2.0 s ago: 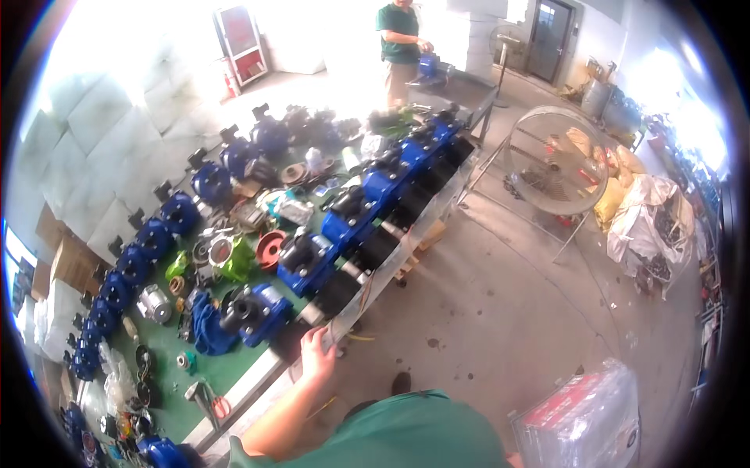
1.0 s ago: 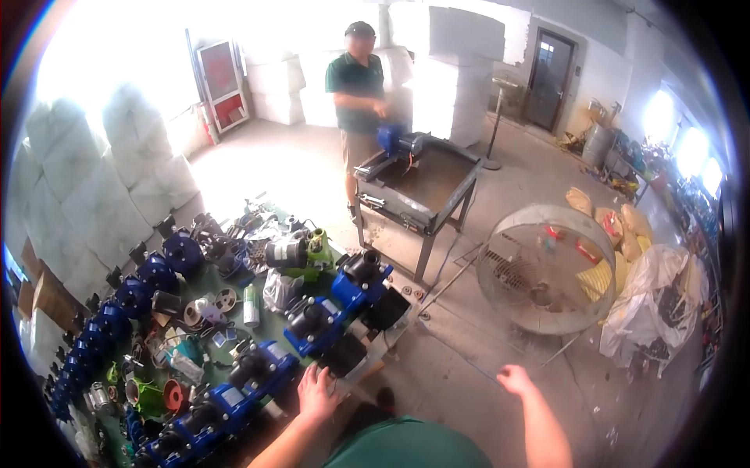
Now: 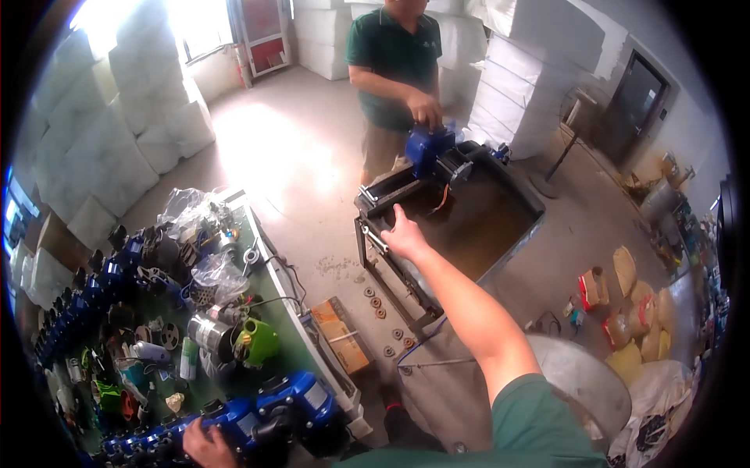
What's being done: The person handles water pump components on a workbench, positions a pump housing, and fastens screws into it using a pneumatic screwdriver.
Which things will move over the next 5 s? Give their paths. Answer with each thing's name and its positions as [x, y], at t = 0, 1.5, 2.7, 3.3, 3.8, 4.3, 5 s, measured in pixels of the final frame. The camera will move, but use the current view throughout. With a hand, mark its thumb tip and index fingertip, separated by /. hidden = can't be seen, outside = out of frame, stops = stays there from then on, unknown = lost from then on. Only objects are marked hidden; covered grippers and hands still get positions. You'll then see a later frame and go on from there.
left hand: [210, 424]/[197, 417] [206, 442]/[204, 439] [204, 439]/[198, 434] [198, 451]/[194, 447] [204, 442]/[200, 438] [207, 434]/[204, 430] [208, 422]/[205, 422]
right hand: [385, 233]/[398, 206] [394, 181]/[400, 171] [452, 162]/[456, 154] [448, 151]/[455, 149] unknown

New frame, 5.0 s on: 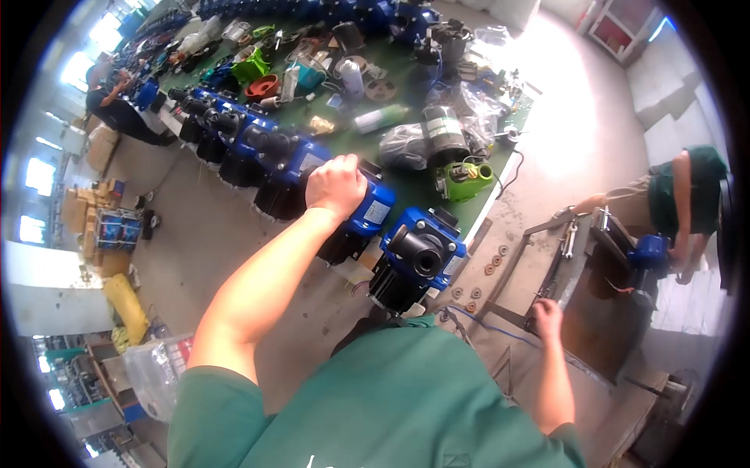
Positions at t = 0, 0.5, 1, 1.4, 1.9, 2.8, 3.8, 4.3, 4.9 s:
left hand: [355, 172]/[350, 169] [365, 165]/[357, 160] [361, 170]/[354, 166] [361, 167]/[354, 164] [337, 180]/[335, 173] [314, 190]/[312, 177] [326, 196]/[326, 186] [327, 193]/[326, 184] [320, 181]/[316, 171]
right hand: [537, 304]/[538, 301] [475, 353]/[480, 348] [460, 370]/[465, 367] [470, 354]/[472, 350] [562, 262]/[564, 258] [622, 236]/[627, 237] [621, 241]/[624, 240] [622, 236]/[623, 233] [621, 228]/[621, 229]

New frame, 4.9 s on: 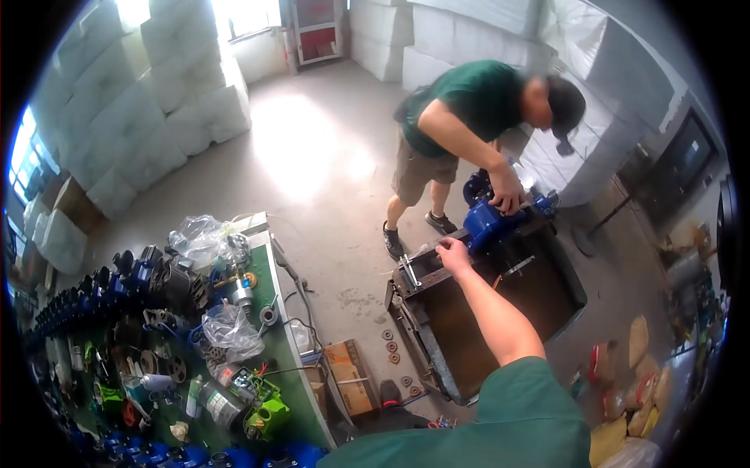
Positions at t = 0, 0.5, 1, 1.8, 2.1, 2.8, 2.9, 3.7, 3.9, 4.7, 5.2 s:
blue water pump with black motor: [479, 190] [479, 190] [363, 193] [353, 220] [338, 283] outside outside hidden hidden hidden outside
right hand: [436, 247]/[437, 244] [443, 238]/[444, 233] [387, 192]/[389, 193] [368, 205]/[365, 203] [353, 261]/[350, 258] outside outside unknown

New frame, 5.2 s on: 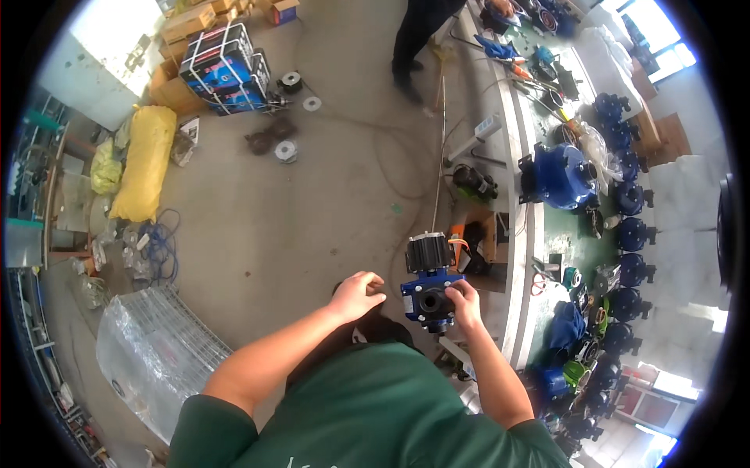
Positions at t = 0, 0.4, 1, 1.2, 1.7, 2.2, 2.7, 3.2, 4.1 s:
blue water pump with black motor: [431, 290] [433, 224] [411, 158] [391, 136] [356, 90] stops
left hand: [384, 297]/[380, 283] [431, 244]/[429, 222] [413, 153]/[415, 148] [393, 133]/[396, 129] [355, 93]/[355, 86] [328, 127]/[326, 120] [311, 101]/[308, 101] [371, 78]/[371, 80] [518, 155]/[521, 155]
right hand: [447, 289]/[447, 289] [441, 221]/[443, 224] [439, 174]/[443, 181] [446, 232]/[446, 237] [442, 355]/[441, 362] [405, 300]/[398, 307] [365, 215]/[367, 225] [335, 227]/[336, 233] [527, 200]/[523, 207]

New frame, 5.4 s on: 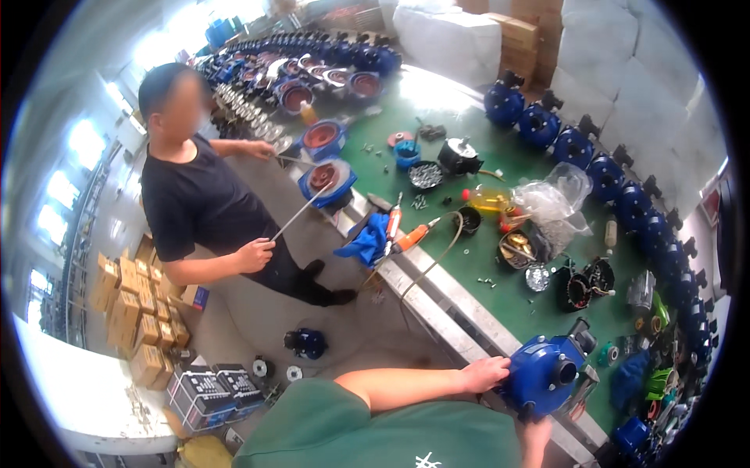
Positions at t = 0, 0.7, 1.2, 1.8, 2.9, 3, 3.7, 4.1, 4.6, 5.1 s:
orange pneumatic screwdriver: [393, 222] [393, 222] [393, 222] [393, 222] [406, 220] [409, 223] [538, 328] [566, 384] [563, 371] [564, 367]
left hand: [500, 385]/[501, 377] [542, 345]/[544, 341] [541, 342]/[541, 338] [494, 305]/[500, 296] [399, 237]/[392, 228] [401, 240]/[395, 230] [503, 337]/[510, 316] [532, 378]/[541, 364] [530, 370]/[544, 352] [529, 367]/[545, 349]

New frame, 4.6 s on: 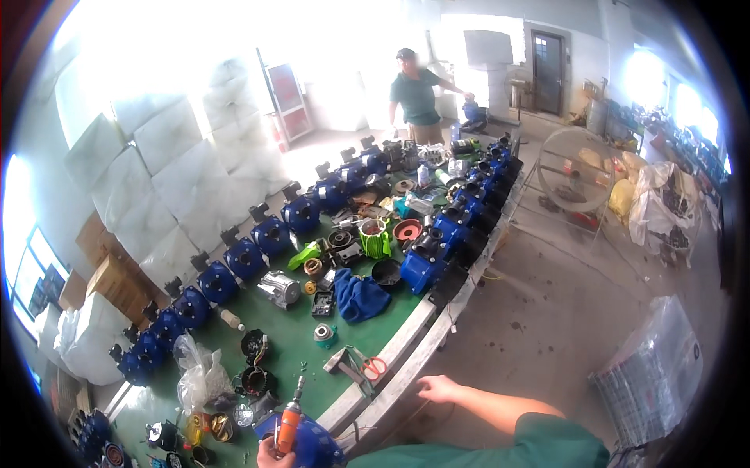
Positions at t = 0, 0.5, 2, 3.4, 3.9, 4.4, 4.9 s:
orange pneumatic screwdriver: [288, 426] [284, 424] [288, 454] [289, 441] [275, 435] [267, 442] [270, 443]
tan air hose: hidden hidden outside [240, 465] [217, 456] [209, 465] outside
left hand: [290, 451]/[276, 437] [287, 452]/[273, 437] outside/[277, 462] [299, 451]/[282, 432] [266, 439]/[254, 432] [250, 442]/[244, 438] [259, 445]/[251, 442]
right hand: [418, 398]/[416, 386] [439, 389]/[440, 382] [301, 440]/[273, 436] [308, 449]/[292, 416] [396, 353]/[398, 341] [442, 274]/[446, 268] [453, 273]/[455, 265]

